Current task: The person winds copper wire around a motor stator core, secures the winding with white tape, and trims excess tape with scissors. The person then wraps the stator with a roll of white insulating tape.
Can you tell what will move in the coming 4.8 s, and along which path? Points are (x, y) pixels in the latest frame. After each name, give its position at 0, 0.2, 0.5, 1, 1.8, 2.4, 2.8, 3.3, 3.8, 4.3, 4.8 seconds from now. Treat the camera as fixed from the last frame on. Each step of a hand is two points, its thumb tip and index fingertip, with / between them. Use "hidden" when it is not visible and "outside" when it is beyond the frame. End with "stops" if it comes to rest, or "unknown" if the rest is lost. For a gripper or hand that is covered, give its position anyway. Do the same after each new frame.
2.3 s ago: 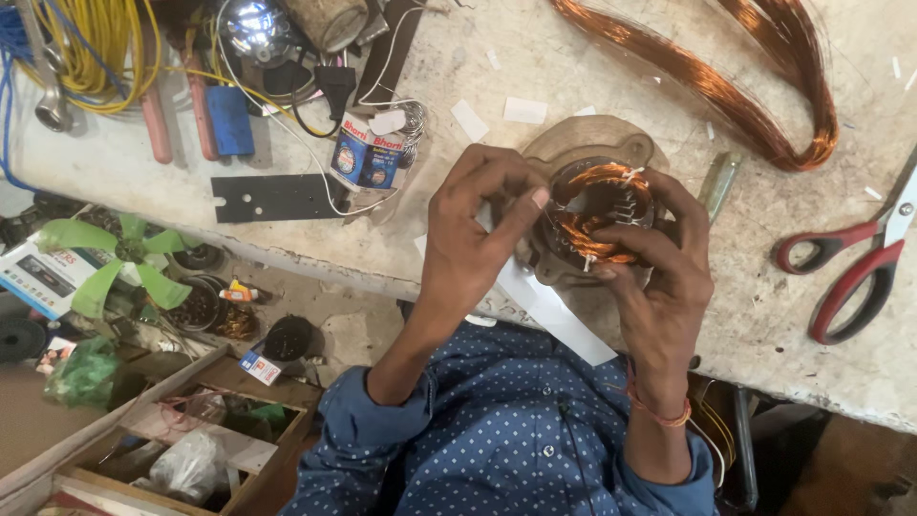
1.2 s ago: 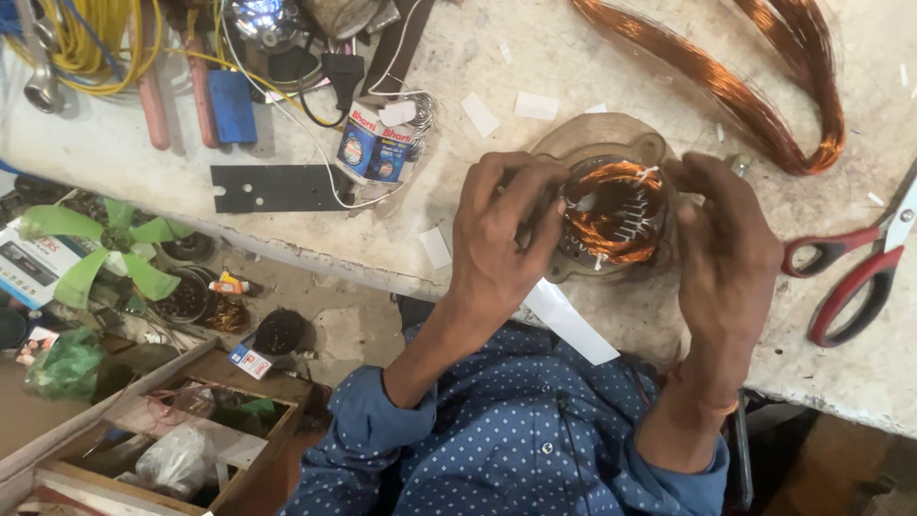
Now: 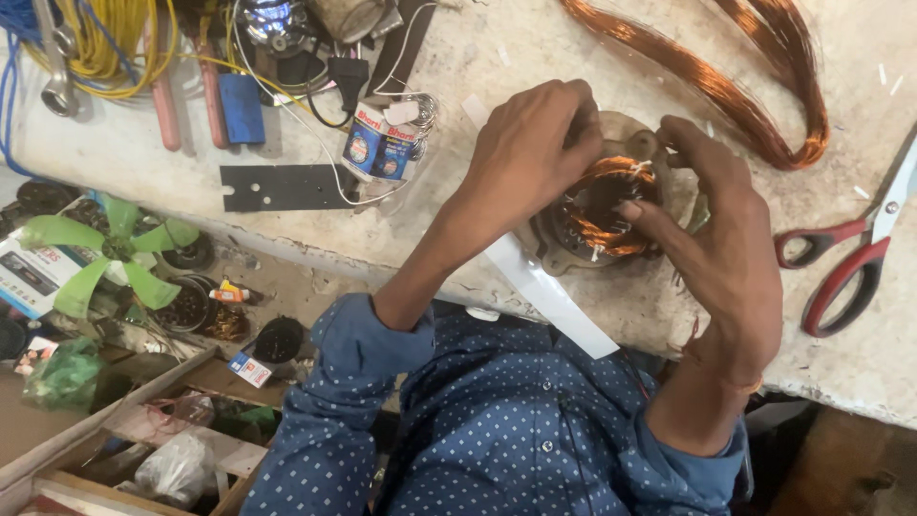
red-handled scissors: (871, 235) (871, 235) (871, 235) (871, 235) (843, 226) (699, 294) (714, 243) outside outside stops
left hand: (594, 132)/(581, 121) (593, 117)/(583, 106) (603, 115)/(621, 84) (585, 109)/(606, 76) (610, 94)/(632, 43) (607, 68)/(626, 40) (576, 91)/(593, 83) (361, 127)/(343, 105) (596, 268)/(602, 215) (583, 228)/(586, 210) (592, 257)/(588, 224)
right hand: (623, 215)/(672, 123) (627, 214)/(666, 123) (630, 219)/(689, 133) (782, 225)/(855, 193) (824, 268)/(880, 242) (785, 419)/(608, 308) (750, 330)/(643, 269) (886, 263)/outside (744, 256)/(744, 231) (614, 247)/(618, 226) (608, 261)/(608, 227)

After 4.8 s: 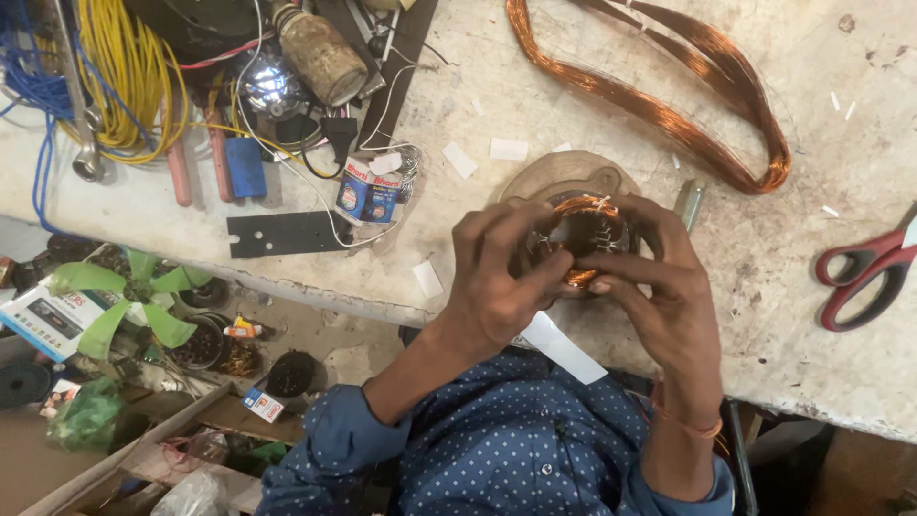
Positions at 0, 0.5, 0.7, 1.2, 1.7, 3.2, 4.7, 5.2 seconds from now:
left hand: (572, 285)/(564, 254) (571, 290)/(560, 266) (573, 286)/(558, 267) (584, 280)/(553, 258) (561, 286)/(560, 281) (559, 204)/(567, 191) (553, 296)/(547, 271) (411, 246)/(406, 237)
right hand: (590, 288)/(586, 256) (590, 290)/(589, 263) (589, 290)/(589, 260) (590, 282)/(591, 259) (596, 289)/(594, 257) (603, 212)/(599, 185) (664, 275)/(685, 245) (627, 294)/(660, 259)

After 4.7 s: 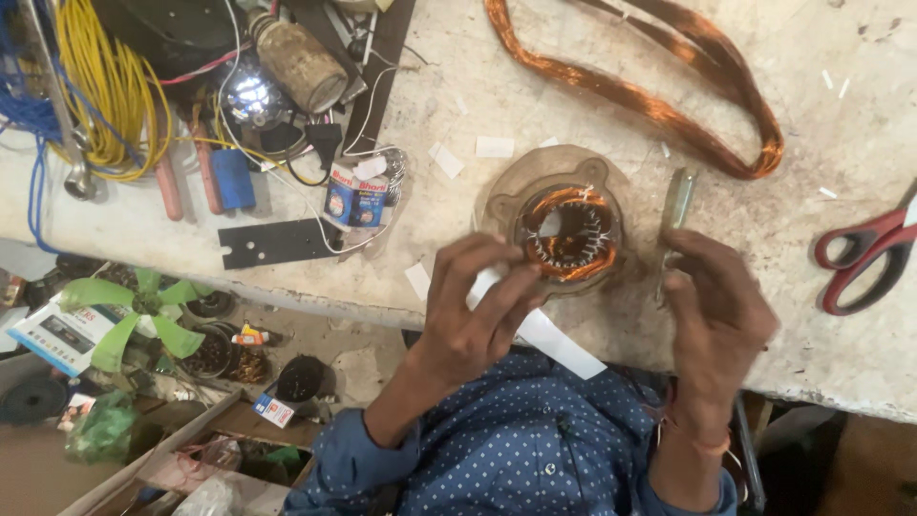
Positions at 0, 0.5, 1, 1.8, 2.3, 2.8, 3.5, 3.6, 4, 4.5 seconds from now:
white binding string: (322, 232) (322, 232) (365, 123) (397, 273) (552, 315) (581, 277) (478, 240) (478, 242) (433, 263) (405, 273)
left hand: (546, 292)/(538, 268) (402, 249)/(395, 240) (364, 151)/(338, 125) (593, 342)/(623, 313) (468, 308)/(497, 282) (537, 286)/(564, 261) (458, 238)/(460, 235) (457, 239)/(460, 235) (416, 241)/(418, 234) (572, 298)/(566, 257)
right hand: (659, 266)/(677, 234) (622, 286)/(653, 250) (602, 283)/(636, 231) (588, 337)/(600, 283) (593, 325)/(595, 320) (630, 278)/(626, 266) (504, 274)/(502, 256) (499, 262)/(514, 254) (727, 277)/(727, 276) (770, 242)/(778, 231)

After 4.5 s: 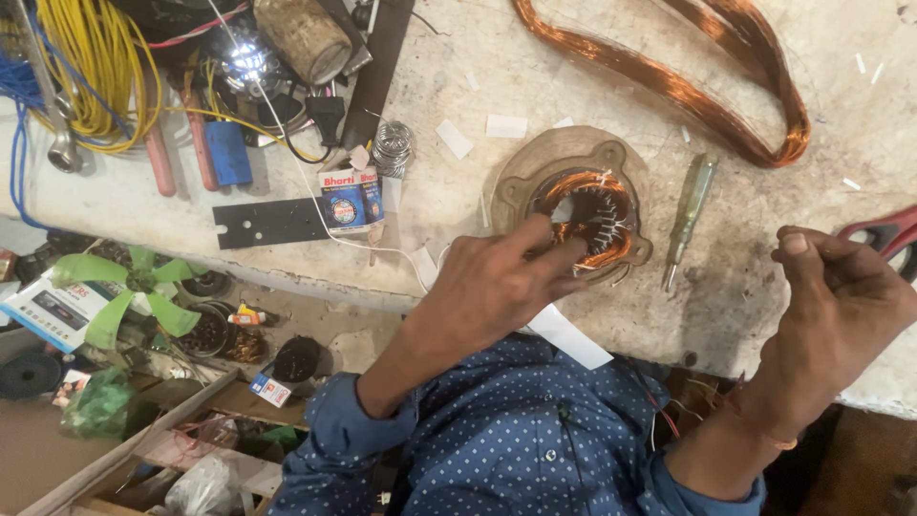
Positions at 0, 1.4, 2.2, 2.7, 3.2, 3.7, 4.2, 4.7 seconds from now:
white binding string: (408, 258) (422, 278) (424, 279) (422, 282) (419, 278) (403, 253) (407, 256) (391, 251)
left hand: (582, 287)/(577, 244) (553, 275)/(574, 250) (551, 273)/(570, 252) (548, 272)/(571, 250) (554, 273)/(568, 252) (558, 244)/(567, 220) (564, 255)/(588, 228) (562, 263)/(563, 250)
right hand: (790, 234)/(799, 223) (821, 247)/(823, 236) (691, 292)/(688, 279) (856, 227)/(856, 222) unknown

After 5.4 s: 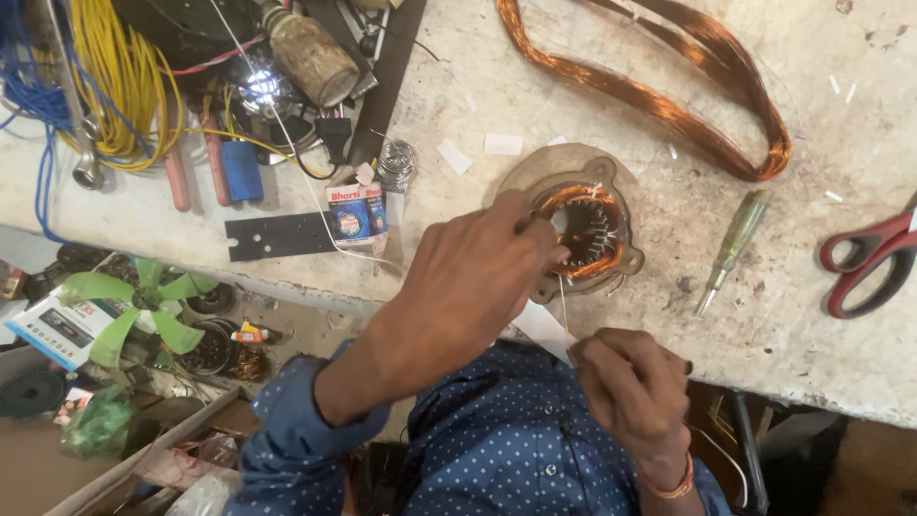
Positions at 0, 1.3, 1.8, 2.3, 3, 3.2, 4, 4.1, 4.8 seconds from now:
white binding string: (563, 308) (433, 291) (586, 282) (561, 257) (555, 256) (417, 267) (550, 285) (550, 273) (576, 281)
left hand: (545, 265)/(538, 247) (565, 280)/(575, 259) (584, 301)/(587, 294) (576, 259)/(552, 239) (585, 258)/(554, 262) (583, 281)/(581, 258) (572, 284)/(574, 268) (581, 280)/(586, 277) (565, 257)/(538, 259)
right hand: (587, 339)/(590, 337) (602, 252)/(599, 237) (612, 304)/(624, 305) (611, 306)/(607, 300) (608, 304)/(611, 299) (611, 267)/(615, 273) (606, 258)/(606, 242) (587, 290)/(604, 269) (606, 303)/(612, 299)

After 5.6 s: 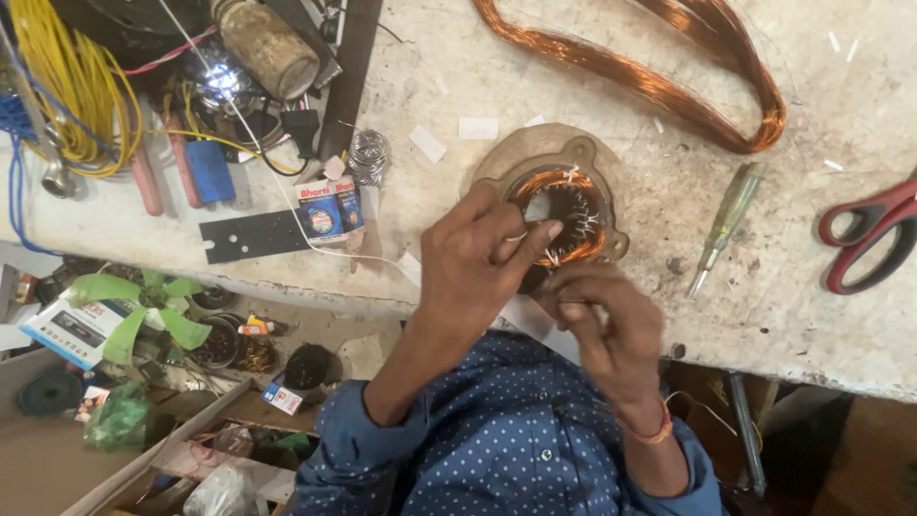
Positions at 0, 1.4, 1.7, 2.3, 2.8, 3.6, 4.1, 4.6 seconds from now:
red-handled scissors: (884, 218) (884, 218) (884, 218) (884, 218) (884, 218) (884, 218) (902, 197) hidden
white binding string: (516, 238) (420, 248) (391, 249) (524, 254) (427, 262) (432, 262) (519, 278) (432, 262)
left hand: (551, 226)/(519, 242) (563, 226)/(567, 168) (537, 228)/(545, 185) (494, 256)/(498, 232) (559, 282)/(585, 242) (559, 282)/(569, 269) (540, 268)/(540, 254) (511, 288)/(534, 248)
right hand: (576, 291)/(576, 286) (836, 133)/(818, 128) outside/(906, 220) (775, 295)/(797, 286) unknown

